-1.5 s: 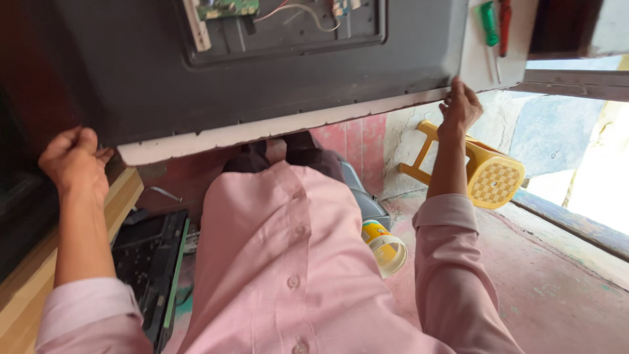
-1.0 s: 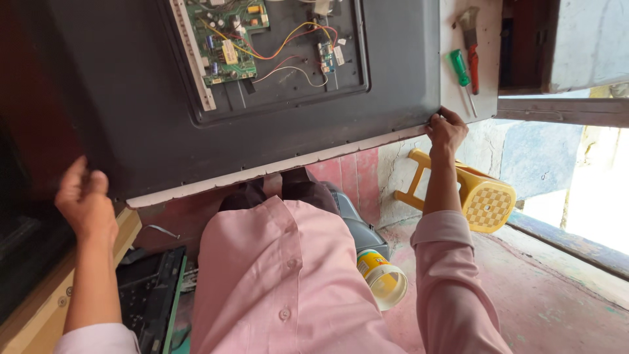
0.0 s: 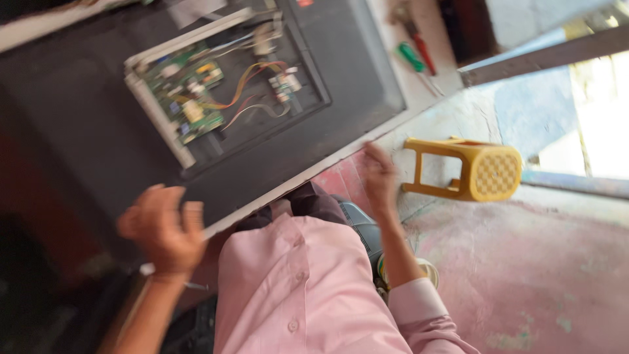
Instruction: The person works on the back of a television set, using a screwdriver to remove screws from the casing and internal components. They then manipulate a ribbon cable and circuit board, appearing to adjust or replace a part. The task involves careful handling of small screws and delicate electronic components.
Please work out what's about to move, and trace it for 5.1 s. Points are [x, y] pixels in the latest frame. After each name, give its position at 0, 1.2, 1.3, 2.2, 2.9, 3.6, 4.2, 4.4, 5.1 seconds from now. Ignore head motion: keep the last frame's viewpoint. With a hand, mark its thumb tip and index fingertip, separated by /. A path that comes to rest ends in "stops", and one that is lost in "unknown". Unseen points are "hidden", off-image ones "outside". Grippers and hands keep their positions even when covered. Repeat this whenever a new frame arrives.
green-handled screwdriver: [418, 65] [418, 65] [418, 65] [418, 65] [418, 65] [384, 62] [210, 287] outside outside
small silver metal clip: hidden hidden hidden hidden hidden [298, 199] [193, 324] outside outside
left hand: [194, 206]/[178, 194] [321, 157]/[314, 153] [319, 150]/[312, 142] [327, 150]/[323, 140] [377, 132]/[374, 130] [300, 200]/[296, 204] [196, 328]/[192, 326] outside outside
right hand: [367, 157]/[365, 145] [448, 16]/[449, 11] outside outside [391, 120]/[386, 122] [379, 66]/[381, 54] [214, 288]/[204, 280] outside outside

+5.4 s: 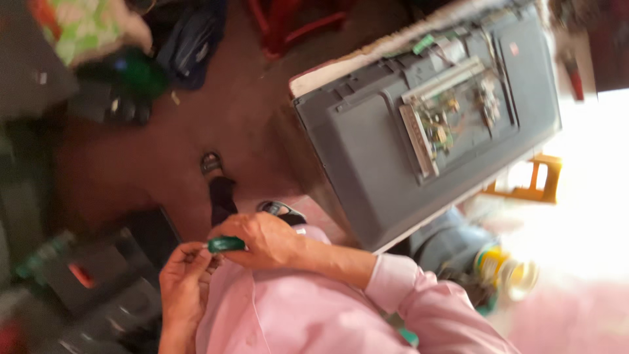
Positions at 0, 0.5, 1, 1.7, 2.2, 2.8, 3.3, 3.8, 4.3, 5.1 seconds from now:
green-handled screwdriver: [234, 243] [226, 123] [332, 20] [358, 83] [359, 95] [414, 35] [415, 47] [406, 46] [410, 44] [427, 44]
small silver metal clip: [205, 246] [195, 118] [295, 13] [396, 35] [388, 60] [410, 36] [429, 36] [447, 37] [443, 37] [459, 32]
left hand: [205, 250]/[205, 244] [197, 126]/[200, 119] [293, 6]/[294, 8] [395, 33]/[394, 36] [389, 62]/[388, 62] [413, 37]/[413, 39] [416, 38]/[416, 41] [448, 33]/[447, 35] [445, 33]/[444, 36] [455, 29]/[460, 30]
right hand: [225, 257]/[213, 238] [200, 122]/[203, 100] [317, 6]/[322, 3] [357, 77]/[363, 88] [365, 88]/[360, 105] [417, 26]/[415, 39] [418, 40]/[410, 50] [408, 41]/[397, 48] [412, 40]/[404, 51] [427, 40]/[420, 49]

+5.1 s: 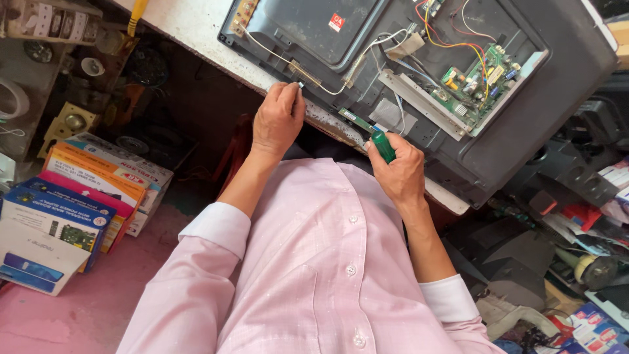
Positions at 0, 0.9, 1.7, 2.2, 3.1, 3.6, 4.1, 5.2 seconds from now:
green-handled screwdriver: [384, 148] [357, 97] [331, 82] [314, 83] [310, 91] [301, 93] stops
left hand: [301, 93]/[298, 86] [304, 87]/[298, 84] [305, 86]/[298, 86] [305, 86]/[298, 86] [305, 88]/[296, 87] [304, 87]/[297, 85] [302, 85]/[294, 84] [300, 79]/[289, 75]
right hand: [369, 142]/[378, 142] [348, 103]/[373, 79] [321, 89]/[339, 68] [308, 88]/[324, 47] [312, 101]/[320, 72] [301, 95]/[307, 73] [306, 100]/[301, 73] [298, 105]/[313, 102]

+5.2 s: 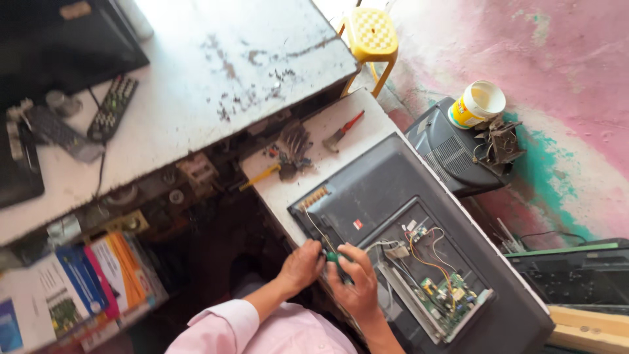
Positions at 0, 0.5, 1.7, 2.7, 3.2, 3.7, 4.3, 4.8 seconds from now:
green-handled screwdriver: [332, 258] [336, 258] [330, 263] [356, 278] [343, 220] [344, 255] [348, 334] outside
left hand: [323, 258]/[317, 252] [324, 259]/[319, 253] [322, 263]/[318, 257] [276, 101]/[271, 101] [284, 99]/[281, 100] [270, 96]/[277, 82] [338, 310]/[338, 306] outside
right hand: [330, 264]/[341, 264] [331, 260]/[344, 262] [327, 273]/[336, 272] [358, 283]/[379, 281] [339, 216]/[348, 202] [341, 251]/[352, 237] [339, 315]/[340, 318] outside

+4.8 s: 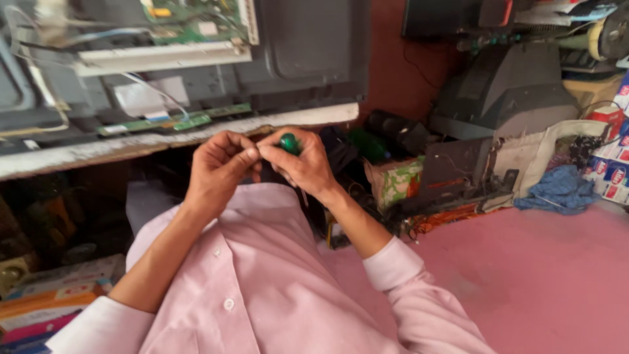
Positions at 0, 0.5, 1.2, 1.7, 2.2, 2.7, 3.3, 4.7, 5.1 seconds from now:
green-handled screwdriver: [290, 146] [341, 133] [323, 116] [331, 110] [323, 109] [337, 118] [326, 152] [328, 114] [331, 120]
small silver metal clip: [258, 149] [320, 132] [299, 108] [300, 106] [298, 106] stops
left hand: [253, 151]/[252, 151] [241, 143]/[237, 143] [190, 155]/[186, 155] [202, 153]/[197, 154] [237, 145]/[232, 146] [253, 146]/[250, 144] [293, 136]/[296, 136] [295, 109]/[293, 105] [295, 125]/[293, 118]
right hand: [265, 149]/[264, 152] [323, 126]/[321, 125] [310, 107]/[312, 102] [311, 103]/[315, 104] [302, 103]/[308, 102] [313, 111]/[317, 112] [307, 144]/[309, 135] [310, 108]/[312, 104] [314, 113]/[316, 108]

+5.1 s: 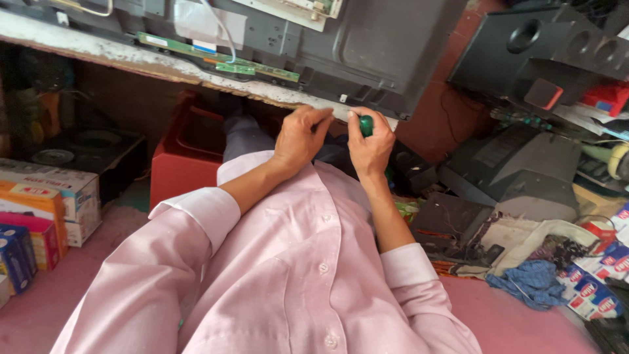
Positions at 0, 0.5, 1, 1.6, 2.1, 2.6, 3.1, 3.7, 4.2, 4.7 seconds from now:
green-handled screwdriver: [366, 127] [365, 128] [376, 130] [414, 117] [414, 117] [408, 135] stops
small silver metal clip: [343, 98] [343, 98] [343, 98] [343, 98] [343, 98] [343, 98] [336, 94] [336, 94] [336, 97] [297, 84]
left hand: [330, 117]/[330, 110] [331, 119]/[328, 108] [340, 110]/[330, 97] [339, 90]/[330, 98] [342, 89]/[330, 96] [343, 102]/[332, 95] [341, 98]/[328, 93] [340, 95]/[330, 101] [336, 98]/[332, 95] [296, 83]/[296, 82]
right hand: [353, 113]/[356, 110] [351, 115]/[355, 112] [361, 115]/[361, 115] [395, 105]/[396, 105] [396, 105]/[397, 106] [393, 123]/[393, 123] [395, 127]/[395, 127] [394, 128]/[393, 130] [396, 129]/[395, 129] [398, 125]/[398, 126]

